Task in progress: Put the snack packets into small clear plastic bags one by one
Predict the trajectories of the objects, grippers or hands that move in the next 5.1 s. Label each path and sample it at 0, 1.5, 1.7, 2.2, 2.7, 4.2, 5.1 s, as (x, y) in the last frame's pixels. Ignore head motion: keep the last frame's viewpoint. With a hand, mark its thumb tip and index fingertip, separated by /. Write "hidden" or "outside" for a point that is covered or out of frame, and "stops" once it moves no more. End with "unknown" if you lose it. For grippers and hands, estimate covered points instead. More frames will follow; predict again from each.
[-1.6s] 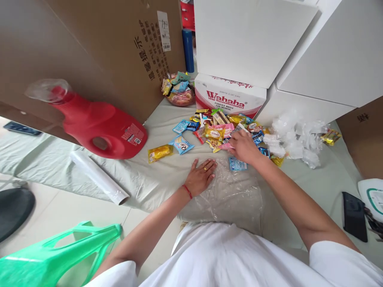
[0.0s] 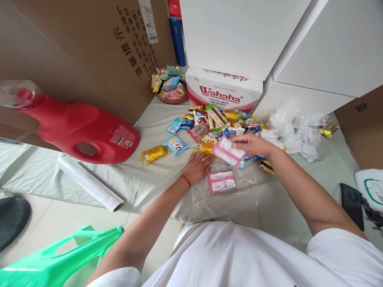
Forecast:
clear plastic wrap sheet: (223, 194) (224, 191) (223, 190) (222, 179) (222, 179) (220, 183) (226, 185)
pink snack packet: (228, 151) (227, 181) (227, 181) (227, 181) (228, 179) (221, 182) (223, 183)
left hand: (211, 165)/(216, 157) (205, 222)/(205, 212) (197, 219)/(201, 219) (193, 167)/(194, 165) (221, 185)/(226, 178) unknown
right hand: (230, 145)/(224, 145) (251, 215)/(246, 211) (254, 220)/(249, 220) (247, 170)/(244, 170) (222, 160)/(221, 159) (226, 195)/(214, 190) (247, 185)/(248, 182)

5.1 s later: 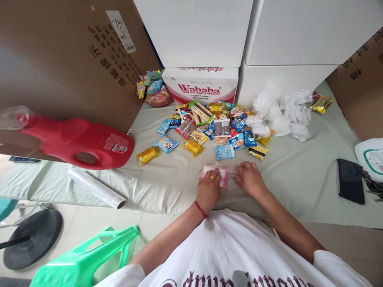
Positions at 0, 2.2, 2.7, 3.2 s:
clear plastic wrap sheet: (218, 175) hidden hidden (331, 102)
pink snack packet: (215, 177) hidden hidden (330, 106)
pink snack packet: (215, 174) hidden hidden (331, 101)
translucent pink bowl: (157, 97) (157, 97) (158, 96) (155, 118)
left hand: (216, 180)/(223, 176) (163, 138)/(164, 136) (163, 103)/(162, 98) (165, 122)/(164, 123)

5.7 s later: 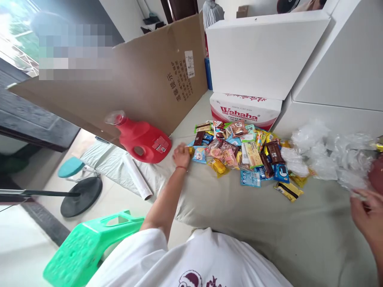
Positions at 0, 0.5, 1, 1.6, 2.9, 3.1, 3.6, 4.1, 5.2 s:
clear plastic wrap sheet: hidden hidden (295, 167) (295, 169) (257, 202) (252, 198) (255, 204) (269, 207) (268, 203)
yellow cake packet: (190, 151) (210, 163) (200, 163) stops
light blue snack packet: (199, 155) (210, 151) hidden hidden hidden hidden hidden hidden hidden
left hand: (186, 148)/(186, 146) (202, 151)/(199, 145) (214, 130)/(213, 130) unknown

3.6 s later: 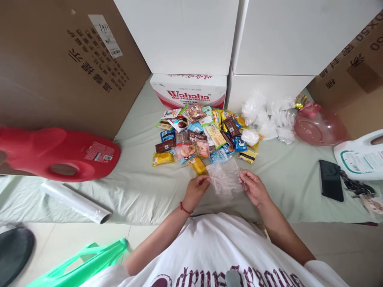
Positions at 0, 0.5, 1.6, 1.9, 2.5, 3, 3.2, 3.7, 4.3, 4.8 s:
clear plastic wrap sheet: (225, 177) (236, 175) (234, 173) (230, 173) (222, 192) (235, 190) (244, 190) (237, 194) (236, 186) (234, 195)
green-edged wafer packet: (214, 136) (214, 136) (214, 136) (214, 136) (214, 136) (214, 136) (214, 136) (214, 136) (222, 127) (231, 179)
left hand: (211, 176)/(210, 181) (226, 176)/(229, 175) (205, 176)/(202, 181) (220, 182)/(218, 185) (200, 198)/(196, 188) (213, 197)/(219, 193) (223, 200)/(229, 191) (222, 185)/(223, 172) (220, 184)/(222, 170) (213, 179)/(219, 165)
right hand: (241, 173)/(241, 177) (249, 174)/(248, 177) (241, 171)/(239, 175) (223, 194)/(220, 194) (247, 175)/(250, 177) (254, 182)/(258, 184) (268, 181)/(269, 184) (247, 172)/(243, 165) (228, 136)/(226, 129) (237, 181)/(238, 171)

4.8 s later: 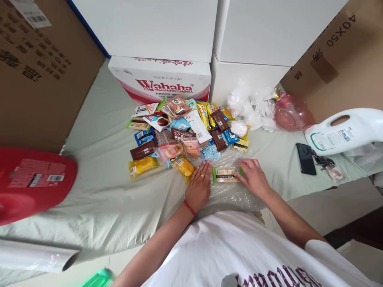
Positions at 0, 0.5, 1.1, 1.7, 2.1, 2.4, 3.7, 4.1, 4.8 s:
clear plastic wrap sheet: (230, 190) (230, 187) (223, 192) (211, 195) (222, 193) (224, 193) (223, 190) (224, 191) (224, 186)
green-edged wafer packet: (227, 175) (233, 171) (222, 182) (222, 182) (222, 182) (222, 182) (222, 182) hidden hidden
green-edged wafer packet: (139, 125) (139, 125) (139, 125) (125, 130) (218, 159) (223, 179) (224, 183) stops
brown chocolate snack packet: (218, 140) (218, 140) (218, 140) (218, 140) (218, 140) (218, 140) (216, 137) (227, 178) (222, 175)
left hand: (208, 179)/(213, 163) (206, 187)/(208, 173) (202, 184)/(200, 168) (202, 184)/(200, 169) (201, 183)/(200, 167) (202, 183)/(201, 167) (198, 184)/(194, 168) (198, 184)/(195, 168) (198, 213)/(201, 206)
right hand: (234, 176)/(232, 166) (235, 177)/(231, 165) (209, 159)/(207, 156) (129, 129)/(128, 128) (220, 170)/(216, 151) (224, 189)/(221, 169) (218, 145)/(221, 138) (235, 182)/(226, 174) (251, 207)/(245, 205)

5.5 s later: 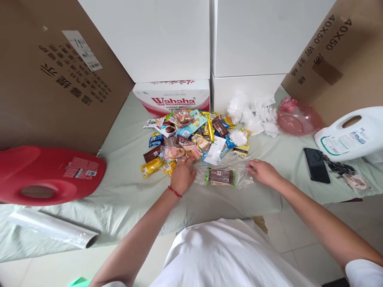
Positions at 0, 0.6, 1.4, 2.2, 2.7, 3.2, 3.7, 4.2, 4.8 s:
clear plastic wrap sheet: (221, 175) (225, 178) (226, 179) (225, 178) (221, 179) (215, 178) (224, 179) (229, 184) (214, 176)
brown chocolate snack packet: (220, 176) (223, 176) (222, 179) (222, 178) (219, 179) (215, 178) (221, 181) (227, 184) (215, 177)
left hand: (194, 166)/(195, 160) (220, 195)/(218, 172) (211, 179)/(216, 178) (210, 169)/(202, 159) (208, 169)/(203, 170) (200, 166)/(198, 168) (217, 180)/(219, 176) (217, 183)/(220, 176) (208, 178)/(208, 169)
right hand: (249, 168)/(248, 169) (224, 163)/(223, 159) (223, 163)/(222, 164) (221, 163)/(222, 164) (223, 174)/(215, 172) (223, 188)/(211, 185) (222, 196)/(218, 195) (244, 190)/(246, 192) (221, 176)/(220, 177)

